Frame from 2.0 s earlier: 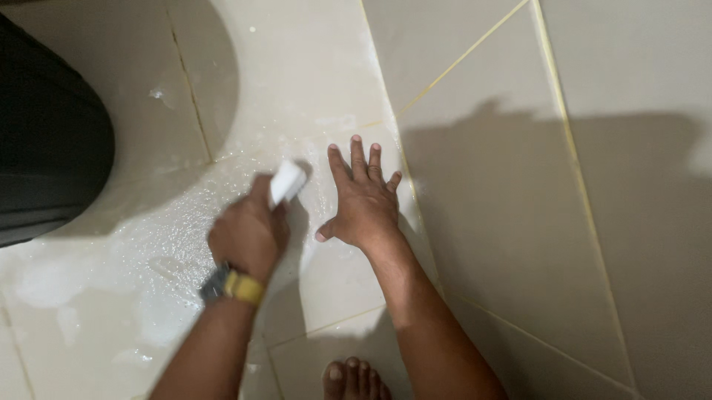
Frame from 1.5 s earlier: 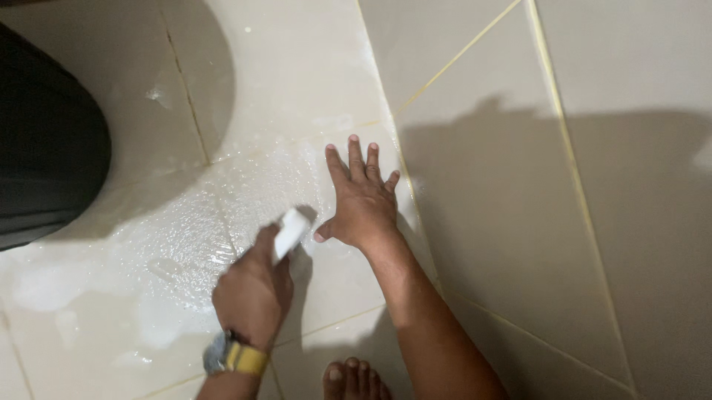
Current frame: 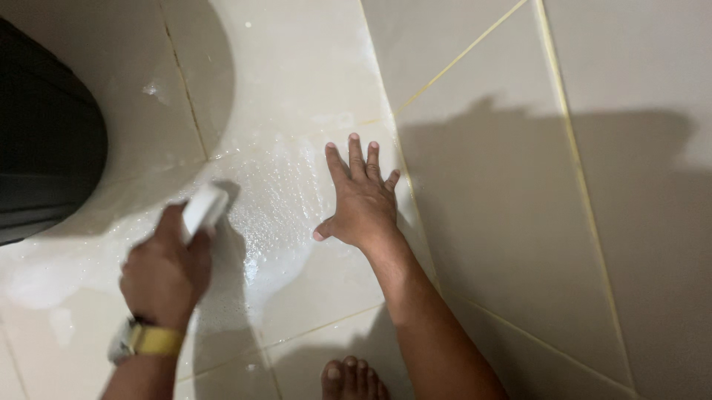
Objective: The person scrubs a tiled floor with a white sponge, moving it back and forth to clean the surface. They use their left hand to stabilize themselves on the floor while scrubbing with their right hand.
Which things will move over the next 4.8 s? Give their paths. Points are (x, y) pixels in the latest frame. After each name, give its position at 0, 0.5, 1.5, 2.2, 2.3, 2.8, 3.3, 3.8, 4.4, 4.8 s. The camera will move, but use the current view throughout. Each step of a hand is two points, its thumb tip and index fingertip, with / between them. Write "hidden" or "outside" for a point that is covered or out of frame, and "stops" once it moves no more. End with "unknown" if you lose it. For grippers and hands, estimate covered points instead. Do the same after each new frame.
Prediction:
white scrub brush: (200, 214) (132, 211) (280, 183) (288, 165) (293, 183) (275, 202) (273, 234) (238, 180) (225, 227) (199, 218)
left hand: (208, 228)/(185, 207) (148, 227)/(113, 219) (278, 203)/(271, 180) (282, 187)/(276, 172) (289, 201)/(282, 182) (273, 224)/(264, 203) (271, 254)/(260, 228) (242, 199)/(228, 178) (232, 244)/(212, 219) (206, 232)/(185, 212)

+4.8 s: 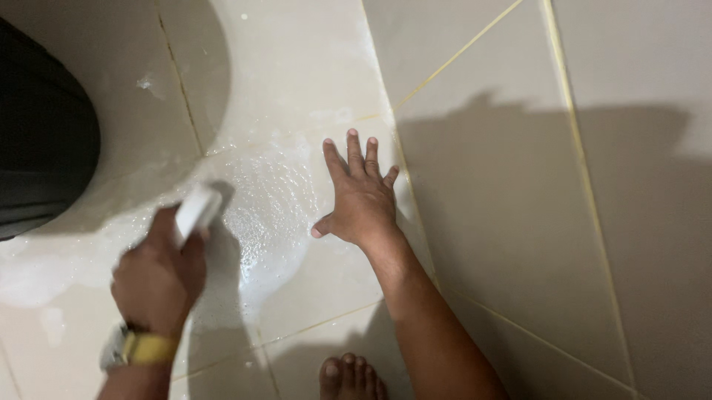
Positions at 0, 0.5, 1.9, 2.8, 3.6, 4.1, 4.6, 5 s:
white scrub brush: (195, 216) (160, 215) (294, 232) (294, 216) (260, 234) (220, 230) (134, 190) (179, 234)
left hand: (202, 230)/(180, 209) (175, 230)/(139, 219) (286, 254)/(279, 228) (294, 235)/(287, 208) (265, 253)/(249, 225) (222, 248)/(207, 222) (150, 207)/(112, 198) (190, 248)/(164, 227)

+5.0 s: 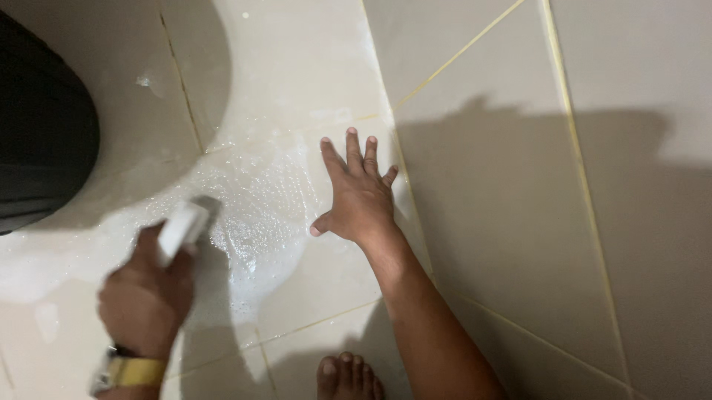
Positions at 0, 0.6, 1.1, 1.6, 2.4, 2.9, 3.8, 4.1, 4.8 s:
white scrub brush: (179, 232) (278, 164) (279, 178) (291, 214) (287, 226) (280, 175) (288, 224) (282, 236) (282, 236)
left hand: (191, 246)/(164, 225) (274, 184)/(269, 166) (273, 199)/(267, 179) (287, 236)/(277, 212) (289, 244)/(274, 221) (281, 194)/(269, 175) (287, 246)/(272, 218) (305, 264)/(275, 218) (335, 373)/(345, 349)
right hand: (315, 234)/(326, 141) (309, 216)/(310, 125) (310, 214)/(310, 126) (316, 210)/(311, 128) (310, 212)/(311, 125) (310, 222)/(327, 141) stops

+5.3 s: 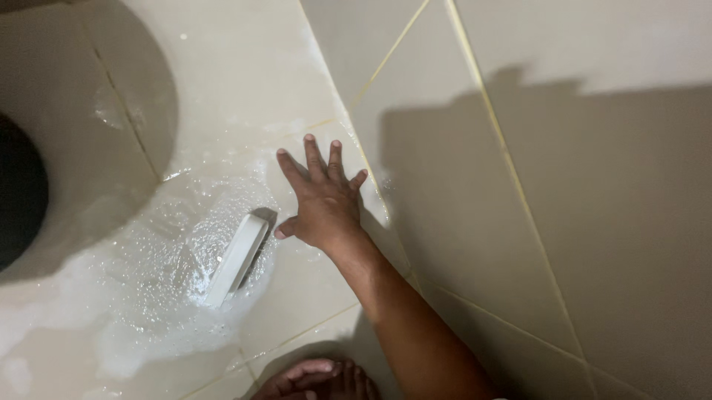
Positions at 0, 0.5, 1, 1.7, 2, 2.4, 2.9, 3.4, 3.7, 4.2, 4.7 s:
white scrub brush: (237, 260) (237, 260) (237, 260) (209, 248) (217, 245) (235, 244) (248, 232) (230, 224) (190, 208) (217, 215) (228, 186)
left hand: (314, 397)/(330, 367) (320, 397)/(343, 370) outside (231, 258)/(227, 239) (222, 270)/(205, 229) (238, 267)/(231, 237) (260, 251)/(244, 229) (235, 247)/(225, 223) (200, 232)/(182, 215) (217, 243)/(211, 218) (238, 208)/(227, 185)
right hand: (279, 237)/(282, 153) (277, 238)/(282, 152) (278, 238)/(281, 152) (280, 235)/(284, 151) (282, 237)/(284, 153) (282, 235)/(287, 152) (280, 236)/(287, 153) (281, 235)/(284, 153) (266, 220)/(247, 128) stops

